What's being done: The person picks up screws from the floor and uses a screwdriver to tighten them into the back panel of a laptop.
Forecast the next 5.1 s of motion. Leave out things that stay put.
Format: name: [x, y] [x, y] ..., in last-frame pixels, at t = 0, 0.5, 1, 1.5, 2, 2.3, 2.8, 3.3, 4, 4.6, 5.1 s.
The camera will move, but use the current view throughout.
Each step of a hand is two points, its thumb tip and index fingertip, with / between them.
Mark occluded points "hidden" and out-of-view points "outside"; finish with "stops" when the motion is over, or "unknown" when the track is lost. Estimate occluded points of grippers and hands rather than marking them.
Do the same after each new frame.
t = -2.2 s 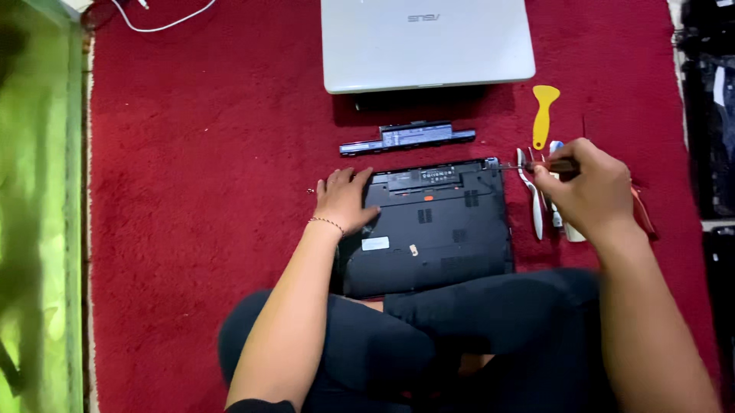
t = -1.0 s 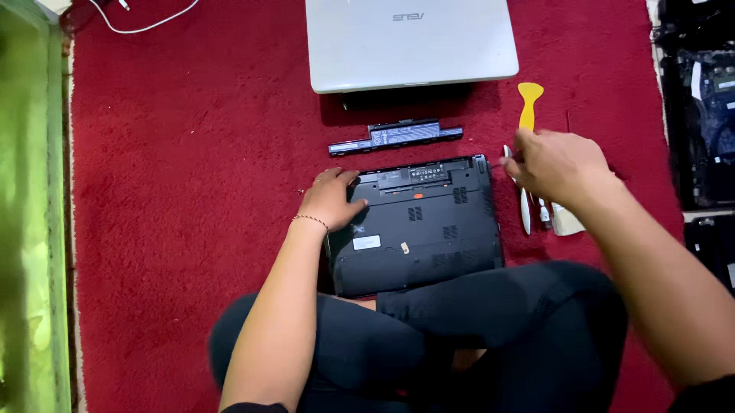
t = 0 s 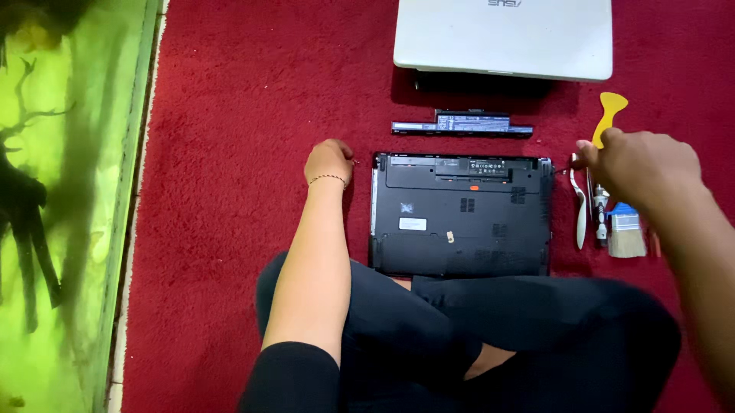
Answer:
orange-handled screwdriver: [581, 162] [581, 158] [580, 158] [615, 171] [638, 192] [633, 190] [645, 193] [638, 188] [629, 180] [603, 176] [603, 169]
left hand: [349, 164]/[353, 156] [348, 156]/[349, 158] [403, 149]/[406, 154] [410, 133]/[412, 133] [414, 126]/[416, 125] [410, 123]/[410, 128] [390, 122]/[390, 122] [392, 127]/[397, 123] [402, 129]/[402, 134] [394, 123]/[395, 124] [393, 121]/[393, 123]
right hand: [578, 139]/[614, 147] [578, 136]/[619, 145] [575, 143]/[610, 151] [599, 171]/[624, 146] [621, 196]/[660, 183] [623, 200]/[656, 179] [620, 185]/[645, 192] [616, 184]/[654, 195] [620, 181]/[647, 175] [597, 175]/[622, 173] [594, 176]/[622, 158]

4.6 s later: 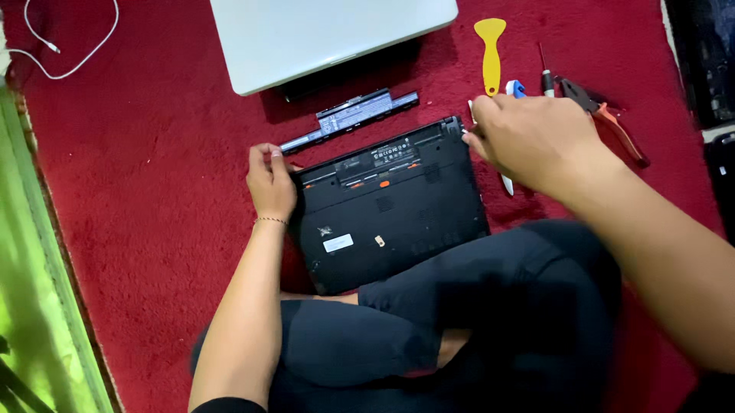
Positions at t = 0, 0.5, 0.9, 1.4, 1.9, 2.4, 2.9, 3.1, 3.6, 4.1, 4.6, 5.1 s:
black laptop: [388, 206] [386, 205] [387, 204] [388, 205] [390, 205] [385, 207] [385, 206] [384, 207] [386, 208] [377, 200] [377, 200] [370, 206]
orange-handled screwdriver: [477, 133] [476, 125] [479, 127] [479, 123] [498, 118] [498, 124] [488, 124] [475, 138] [490, 150] [485, 140] [494, 146] [507, 152]
left hand: [274, 152]/[277, 152] [272, 151]/[274, 152] [275, 153]/[277, 151] [289, 157]/[291, 156] [298, 160]/[301, 161] [286, 164]/[290, 167] [322, 169]/[328, 169] [320, 162]/[323, 163] [291, 160]/[297, 161] [286, 155]/[289, 159] [288, 154]/[290, 158] [279, 158]/[281, 162]
right hand: [468, 136]/[494, 122] [468, 136]/[489, 106] [473, 135]/[490, 114] [466, 128]/[492, 118] [482, 121]/[505, 112] [510, 121]/[517, 119] [497, 106]/[497, 119] [482, 111]/[476, 136] [496, 122]/[492, 151] [498, 108]/[484, 136] [508, 114]/[487, 144] [523, 116]/[496, 152]

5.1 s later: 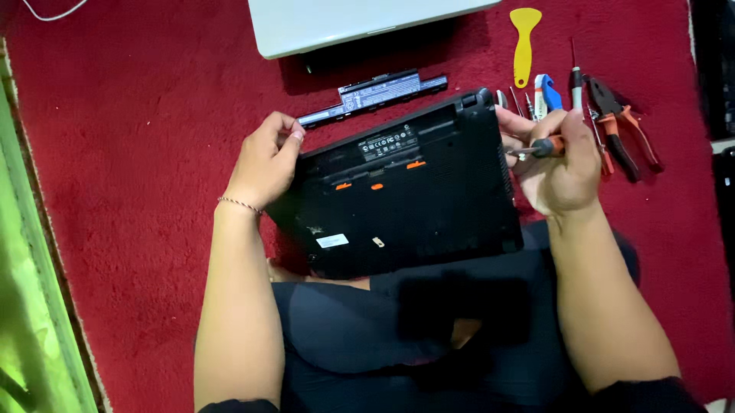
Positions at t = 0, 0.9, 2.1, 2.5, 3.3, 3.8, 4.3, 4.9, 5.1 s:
black laptop: [396, 193] [392, 185] [401, 174] [398, 176] [401, 175] [404, 171] [406, 172] [403, 180] [402, 185]
orange-handled screwdriver: [551, 147] [502, 123] [494, 124] [483, 126] [494, 114] [518, 109] [527, 110] [504, 117] [494, 118]
left hand: [298, 134]/[300, 138] [257, 132]/[264, 137] [289, 121]/[292, 124] [293, 120]/[301, 121] [299, 133]/[302, 135] [294, 135]/[298, 136] [283, 134]/[289, 132] [294, 135]/[297, 139] [306, 145]/[310, 149]
right hand: [574, 110]/[539, 146] [509, 96]/[467, 100] [504, 97]/[493, 119] [492, 103]/[466, 110] [511, 93]/[507, 111] [537, 89]/[527, 101] [546, 88]/[531, 107] [518, 95]/[513, 110] [507, 97]/[505, 113]

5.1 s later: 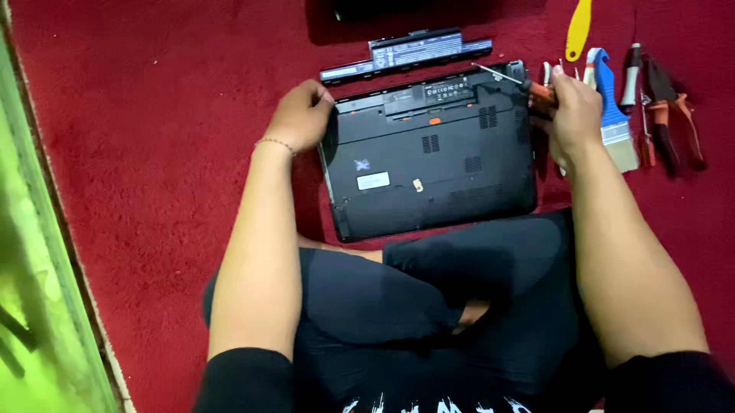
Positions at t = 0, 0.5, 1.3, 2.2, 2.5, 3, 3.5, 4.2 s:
orange-handled screwdriver: [539, 91] [546, 79] [516, 136] [523, 144] [574, 107] [592, 74] [643, 64] [681, 88]
left hand: [327, 100]/[331, 105] [329, 97]/[335, 97] [418, 158]/[418, 151] [420, 160]/[422, 154] [417, 159]/[413, 123] [438, 135]/[422, 90] [525, 116]/[488, 76] [527, 122]/[500, 71]
right hand: [558, 68]/[552, 85] [562, 79]/[569, 81] [528, 123]/[541, 126] [526, 135]/[547, 133] [582, 93]/[606, 96] [582, 72]/[608, 63] [624, 59]/[652, 54] [667, 75]/[699, 74]

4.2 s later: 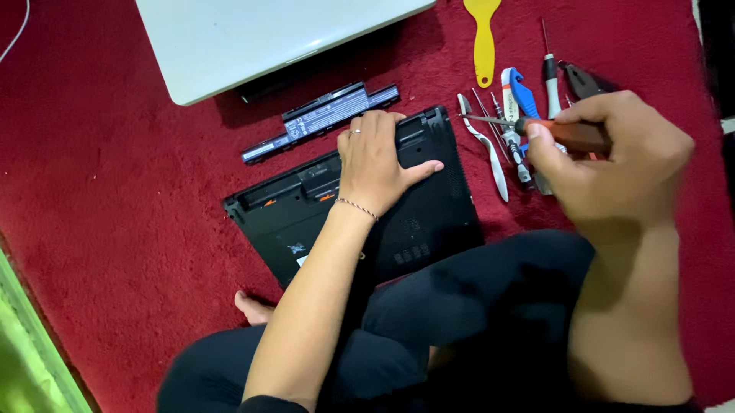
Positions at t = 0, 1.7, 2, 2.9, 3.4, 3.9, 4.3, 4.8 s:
black laptop: [358, 206] [392, 210] [392, 209] [359, 233] stops
orange-handled screwdriver: [551, 132] hidden hidden [497, 82] [497, 79] [504, 66] [503, 70] [492, 80]
left hand: [440, 166]/[401, 121] [470, 160]/[429, 126] [469, 157]/[425, 122] [316, 242]/[295, 218] [243, 243]/[217, 208] [263, 280]/[256, 263] [283, 250]/[283, 239] [263, 229]/[258, 223]

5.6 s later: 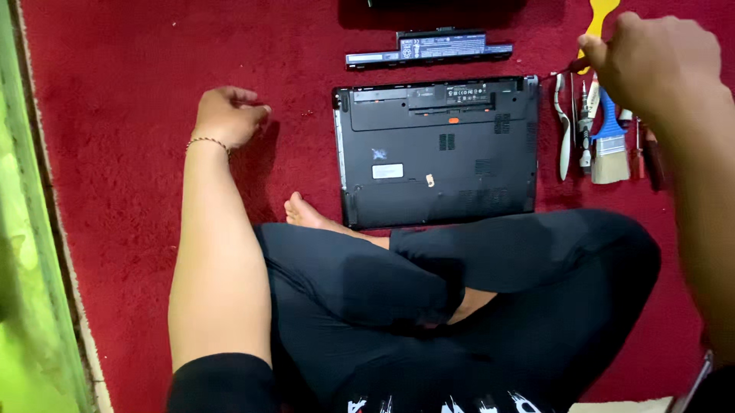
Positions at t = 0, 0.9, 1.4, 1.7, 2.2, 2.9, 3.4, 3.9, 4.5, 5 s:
left hand: [270, 108]/[261, 100] [308, 119]/[311, 114] [301, 108]/[300, 107] [311, 99]/[316, 97] [326, 100]/[340, 97] [299, 37]/[300, 43] [296, 35]/[298, 29] [297, 41]/[299, 29] [295, 43]/[302, 29] [294, 41]/[303, 34]
right hand: [583, 38]/[625, 48] [579, 45]/[614, 60] [585, 29]/[621, 40] [586, 33]/[621, 32] [581, 33]/[622, 34] [577, 53]/[610, 32] [577, 50]/[615, 46] [589, 35]/[634, 66] [585, 30]/[631, 48] [580, 42]/[623, 43]

